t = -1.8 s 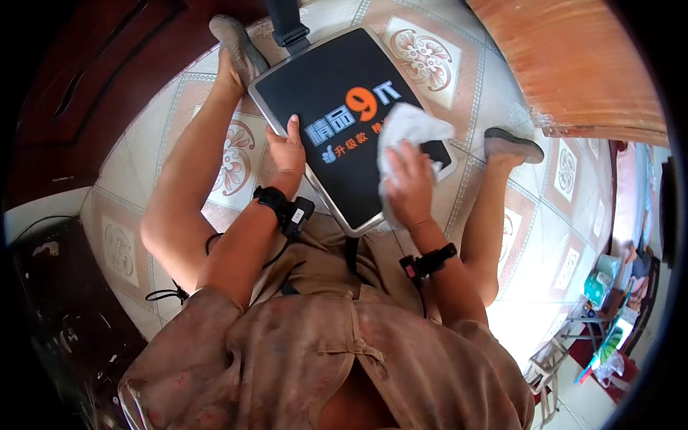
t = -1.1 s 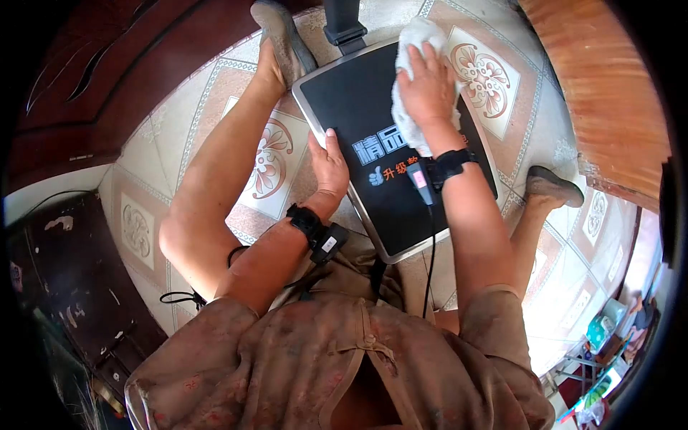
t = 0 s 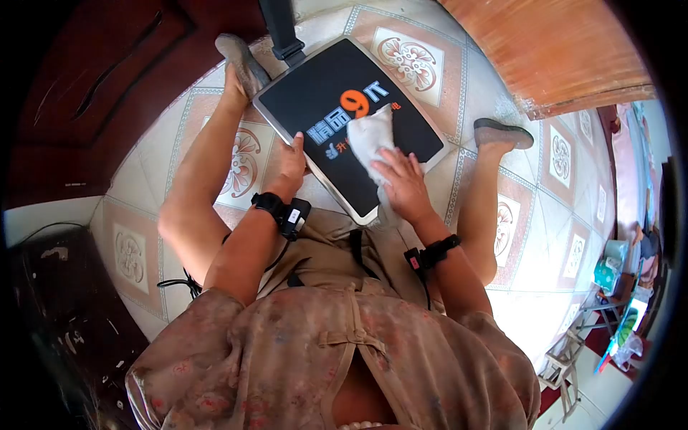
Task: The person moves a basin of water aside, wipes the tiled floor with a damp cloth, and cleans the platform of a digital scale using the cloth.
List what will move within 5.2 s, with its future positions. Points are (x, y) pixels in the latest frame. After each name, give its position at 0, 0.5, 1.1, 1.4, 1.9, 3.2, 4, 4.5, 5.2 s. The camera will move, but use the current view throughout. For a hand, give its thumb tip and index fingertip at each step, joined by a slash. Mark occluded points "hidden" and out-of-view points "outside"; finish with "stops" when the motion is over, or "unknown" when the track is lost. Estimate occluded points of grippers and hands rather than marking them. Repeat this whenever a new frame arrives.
white cleaning cloth: (374, 145) (417, 140) (413, 151) (415, 148) (460, 126) (454, 123) (428, 202) (450, 165) (450, 177)
left hand: (300, 132)/(297, 133) (300, 129)/(294, 129) (289, 133)/(303, 137) (289, 137)/(305, 139) (308, 111)/(290, 89) (392, 146)/(398, 111) (369, 146)/(370, 113) (351, 151)/(355, 118) (326, 143)/(318, 116)
right hand: (387, 183)/(376, 163) (417, 106)/(419, 93) (411, 117)/(415, 107) (410, 114)/(412, 106) (485, 107)/(471, 103) (447, 119)/(455, 103) (423, 207)/(432, 190) (457, 160)/(452, 148) (470, 169)/(472, 150)

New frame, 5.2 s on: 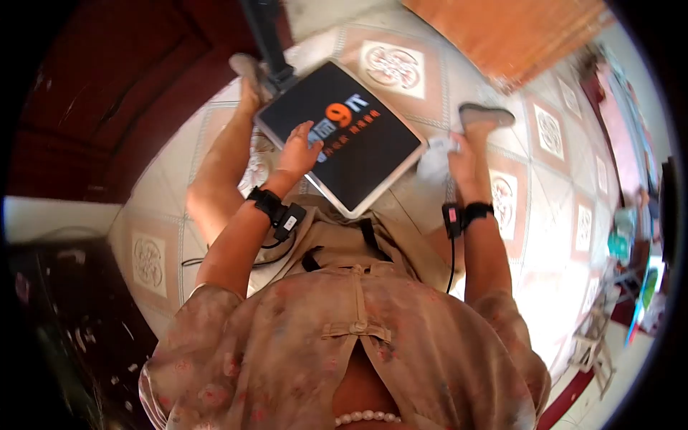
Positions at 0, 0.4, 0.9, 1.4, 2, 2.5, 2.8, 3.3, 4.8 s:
black digital platform scale: (340, 134) (338, 134) (339, 132) (341, 137) (338, 141) (302, 154) (279, 160) (278, 155) (282, 152)
white cleaning cloth: (435, 160) (426, 166) (427, 157) hidden hidden (388, 157) hidden hidden (396, 105)
left hand: (319, 142)/(310, 121) (297, 148)/(272, 139) (305, 158)/(293, 166) (289, 140)/(303, 143) (288, 145)/(301, 147) (253, 166)/(264, 166) (229, 175)/(241, 174) (229, 167)/(239, 169) (342, 134)/(335, 116)
right hand: (452, 151)/(451, 133) (444, 153)/(440, 134) (442, 137)/(441, 122) (400, 114)/(396, 114) (390, 118)/(388, 121) (353, 127)/(354, 127) (324, 133)/(327, 133) (327, 134)/(332, 138) (390, 125)/(383, 103)

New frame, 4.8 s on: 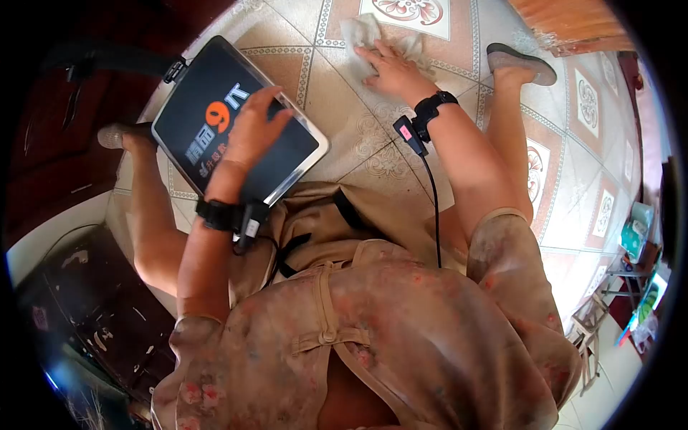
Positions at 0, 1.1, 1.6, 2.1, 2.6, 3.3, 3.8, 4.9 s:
white cleaning cloth: (378, 54) (353, 52) (475, 64) (363, 122) (446, 144) (459, 106) (374, 147) (401, 112)
left hand: (287, 112)/(278, 86) (321, 148)/(295, 105) stops
right hand: (372, 81)/(360, 50) (332, 78)/(322, 58) (466, 80)/(469, 66) (355, 135)/(351, 129) (440, 157)/(436, 157) (449, 123)/(442, 114) (350, 189)/(349, 187) (380, 143)/(369, 118)

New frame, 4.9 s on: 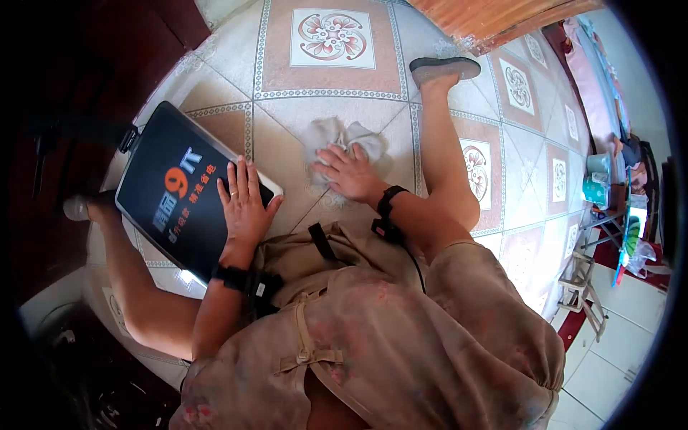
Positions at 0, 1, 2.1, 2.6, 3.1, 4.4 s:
white cleaning cloth: (344, 148) (408, 146) (408, 146) (408, 146) (408, 146) (451, 179)
left hand: (279, 196)/(249, 161) (272, 195)/(247, 161) (352, 183)/(344, 166) (383, 182)/(376, 165) (411, 177)/(404, 163) (454, 185)/(464, 165)
right hand: (331, 181)/(316, 161) (470, 139)/(480, 126) (483, 262)/(493, 257) stops

